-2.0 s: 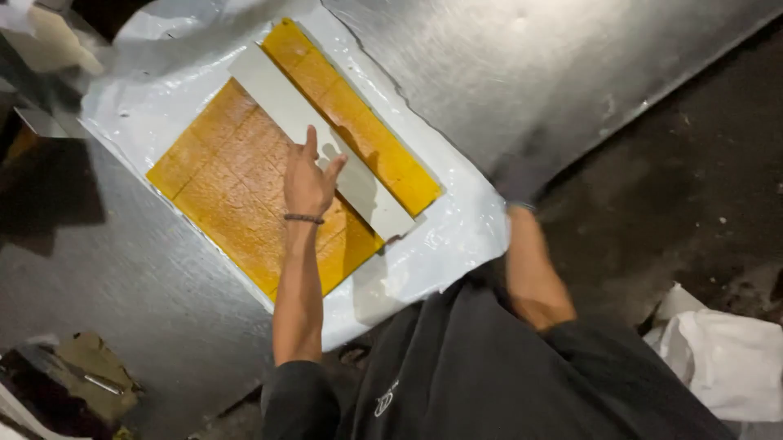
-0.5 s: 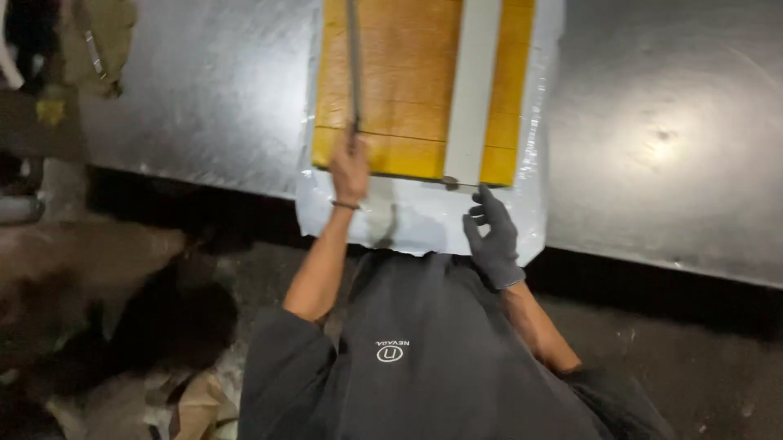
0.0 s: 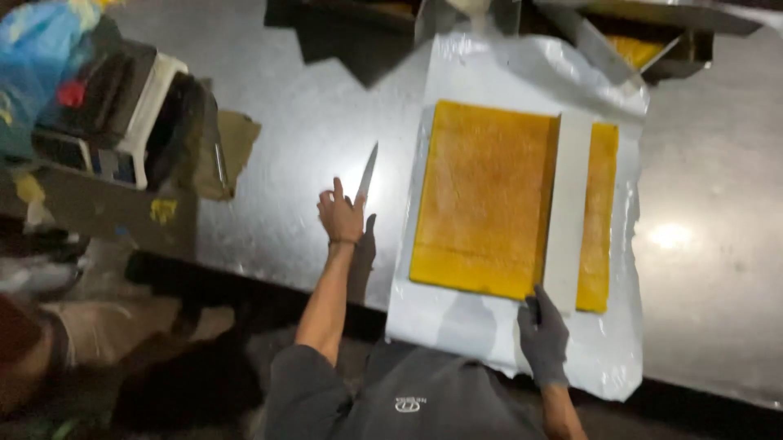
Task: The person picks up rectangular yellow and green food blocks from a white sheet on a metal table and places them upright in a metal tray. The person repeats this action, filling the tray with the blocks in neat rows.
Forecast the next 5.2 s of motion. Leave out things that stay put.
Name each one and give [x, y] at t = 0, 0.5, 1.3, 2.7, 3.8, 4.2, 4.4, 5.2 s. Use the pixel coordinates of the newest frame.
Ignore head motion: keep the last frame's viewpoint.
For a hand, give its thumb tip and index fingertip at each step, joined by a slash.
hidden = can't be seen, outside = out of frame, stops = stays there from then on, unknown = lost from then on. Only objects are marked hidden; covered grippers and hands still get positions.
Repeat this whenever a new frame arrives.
long white straightedge board: [568, 210] [568, 210] [568, 210] [581, 208] [330, 167] [337, 201] stops
large knife with dark handle: [363, 193] [364, 211] stops
shallow metal tray: hidden hidden [361, 28] [773, 287] [719, 343] stops
yellow and green food block: hidden hidden hidden [589, 293] [586, 286] [545, 288] [517, 282] [687, 340]
yellow and green food block: hidden hidden hidden hidden [550, 282] [539, 281] [533, 281] [714, 341]
left hand: [361, 190]/[337, 171] outside [386, 162]/[388, 143] [581, 255]/[565, 213] [335, 216]/[314, 187] [500, 267]/[515, 243] [503, 276]/[510, 252] [672, 360]/[696, 318]
right hand: [526, 306]/[539, 286] [537, 320]/[555, 310] [553, 295]/[573, 282] [753, 384]/[739, 395] [586, 287]/[619, 281] [590, 294]/[605, 283] [550, 277]/[578, 275] [700, 347]/[737, 327]

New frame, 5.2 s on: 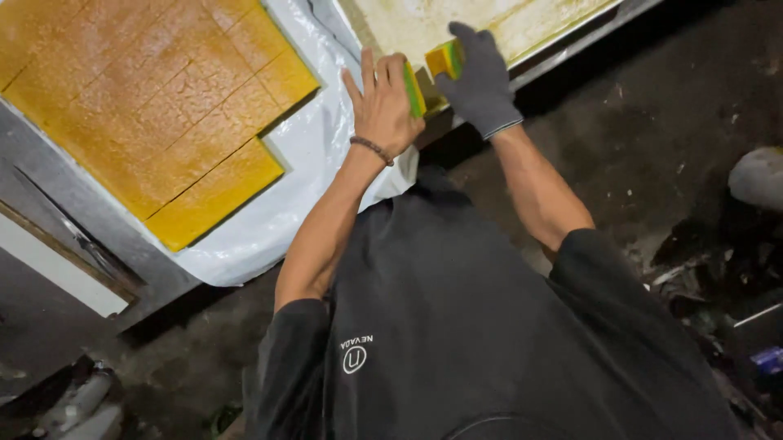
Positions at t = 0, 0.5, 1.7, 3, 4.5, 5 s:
yellow and green food block: [412, 89] [414, 90] [385, 99] hidden [406, 103] [398, 103]
yellow and green food block: [445, 60] [430, 69] [430, 80] [430, 80] [430, 80] [409, 92]
yellow and green food block: [253, 166] [253, 166] [232, 170] [432, 96] [504, 40] [504, 40]
yellow and green food block: [225, 187] [225, 187] [225, 187] [510, 60] [483, 46] [457, 67]
left hand: [416, 122]/[399, 59] [420, 119]/[397, 68] [265, 221]/[217, 187] [435, 125]/[411, 62] [421, 58]/[413, 40] [421, 123]/[394, 55]
right hand: [440, 77]/[454, 23] [430, 83]/[435, 40] [253, 174]/[268, 141] [501, 75]/[544, 17] [486, 79]/[458, 2] [457, 101]/[426, 25]

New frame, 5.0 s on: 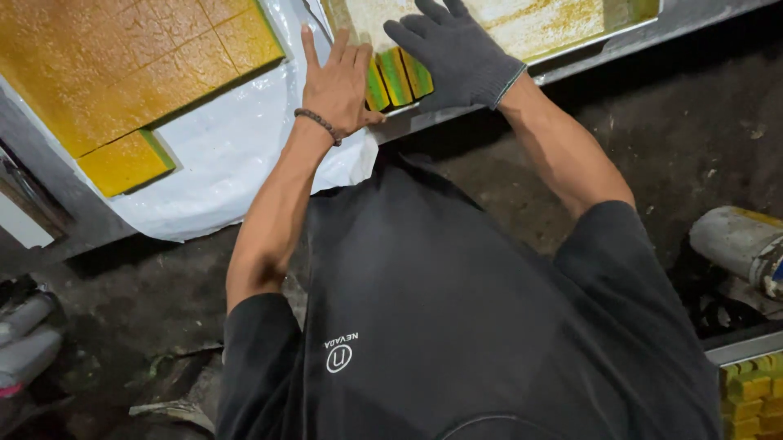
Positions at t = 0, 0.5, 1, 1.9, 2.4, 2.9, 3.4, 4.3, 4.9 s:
yellow and green food block: [374, 86] [372, 85] [395, 78] [389, 81] [389, 83] [386, 82] [397, 79] stops
yellow and green food block: [394, 77] [394, 77] [415, 74] [413, 76] [414, 77] [404, 77] [420, 73] stops
yellow and green food block: [418, 73] [422, 72] hidden hidden hidden [422, 72] [429, 66] [444, 54] [446, 54]
left hand: [382, 120]/[364, 44] [379, 122]/[363, 45] [399, 111]/[385, 40] [394, 110]/[377, 47] [403, 118]/[379, 38] [393, 116]/[377, 42] [406, 108]/[386, 43] [388, 105]/[363, 17] [202, 135]/[162, 109]
right hand: [417, 107]/[392, 22] [423, 106]/[395, 16] [427, 106]/[392, 15] [420, 105]/[389, 16] [421, 106]/[388, 19] [424, 106]/[389, 15] [429, 99]/[394, 14] [457, 68]/outside [463, 41]/outside

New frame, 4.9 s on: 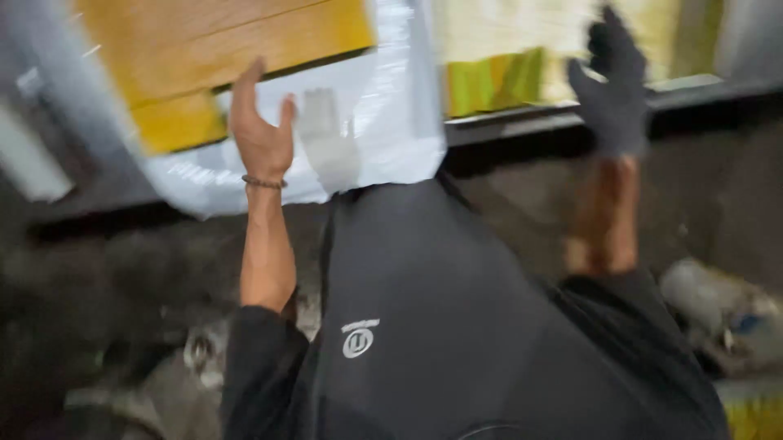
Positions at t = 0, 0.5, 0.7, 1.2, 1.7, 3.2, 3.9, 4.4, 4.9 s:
yellow and green food block: [159, 127] [177, 112] [170, 119] [225, 124] [525, 66] [571, 72] stops
yellow and green food block: [201, 117] [200, 106] [181, 117] [284, 128] [662, 94] [597, 70] stops
yellow and green food block: [349, 24] [349, 24] [349, 24] [349, 24] [349, 24] [349, 24] [349, 24] [286, 51] [229, 108]
yellow and green food block: [306, 34] [306, 34] [306, 34] [306, 34] [306, 34] [306, 34] [306, 34] [319, 34] [334, 34]
left hand: [287, 102]/[258, 67] [167, 124]/[147, 116] [159, 120]/[158, 111] [231, 178]/[190, 88] [504, 108]/[515, 28] [571, 33]/[566, 6] [332, 78]/[309, 21] [232, 52]/[243, 10] [254, 142]/[196, 94]
right hand: [570, 63]/[602, 15] [222, 117]/[247, 77] [183, 124]/[212, 90] [305, 137]/[289, 101] [651, 107]/[673, 68] [630, 64]/[662, 4] [365, 13]/outside [353, 17]/outside [339, 36]/outside

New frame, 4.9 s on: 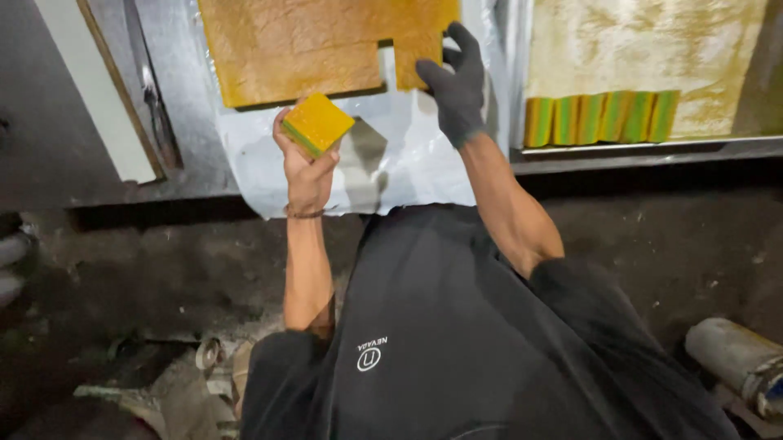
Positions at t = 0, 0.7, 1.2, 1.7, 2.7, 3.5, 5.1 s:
yellow and green food block: [318, 123] [697, 98] [659, 106] [689, 106] stops
yellow and green food block: [418, 64] [758, 89] [717, 104] stops
yellow and green food block: [358, 67] [358, 67] [358, 67] [358, 67] [311, 94] [445, 99] [750, 100]
yellow and green food block: [316, 71] [316, 71] [316, 71] [316, 71] [316, 71] [572, 86] hidden
left hand: [336, 156]/[289, 110] [679, 127]/[719, 65] [661, 127]/[660, 77] [619, 76]/[625, 15] [261, 112]/[265, 79] [457, 132]/[440, 70] [588, 33]/outside
right hand: [423, 66]/[452, 27] [742, 97]/outside [719, 78]/[702, 66] outside [342, 78]/[363, 47] [584, 96]/[607, 50] unknown

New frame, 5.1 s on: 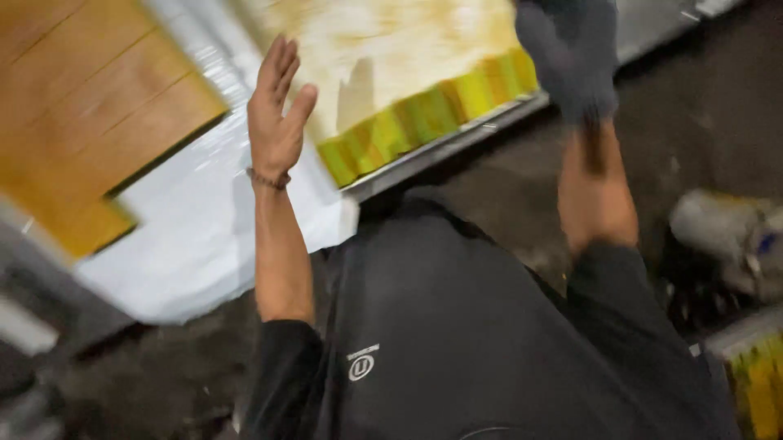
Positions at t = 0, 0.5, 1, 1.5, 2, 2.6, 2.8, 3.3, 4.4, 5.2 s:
yellow and green food block: [76, 236] [76, 236] [70, 244] [186, 188] [331, 93] [322, 108] [323, 104] [315, 107] [315, 107] hidden
yellow and green food block: [109, 220] [109, 220] [80, 234] [266, 168] [352, 75] [340, 100] [341, 100] [338, 103] [338, 103] hidden
yellow and green food block: [198, 103] [198, 103] [198, 103] [198, 103] [198, 103] [198, 103] [198, 103] [198, 103] [86, 205] [369, 78]
yellow and green food block: [168, 126] [168, 126] [168, 126] [168, 126] [168, 126] [168, 126] [168, 126] [168, 126] [163, 109] [387, 55]
left hand: [314, 92]/[283, 45] [90, 233]/[82, 229] [79, 260]/[41, 236] [204, 215]/[144, 144] [321, 114]/[322, 54] [329, 133]/[316, 83] [328, 131]/[315, 78] [225, 145]/[175, 104] [110, 220]/[60, 197] [373, 106]/[357, 49]

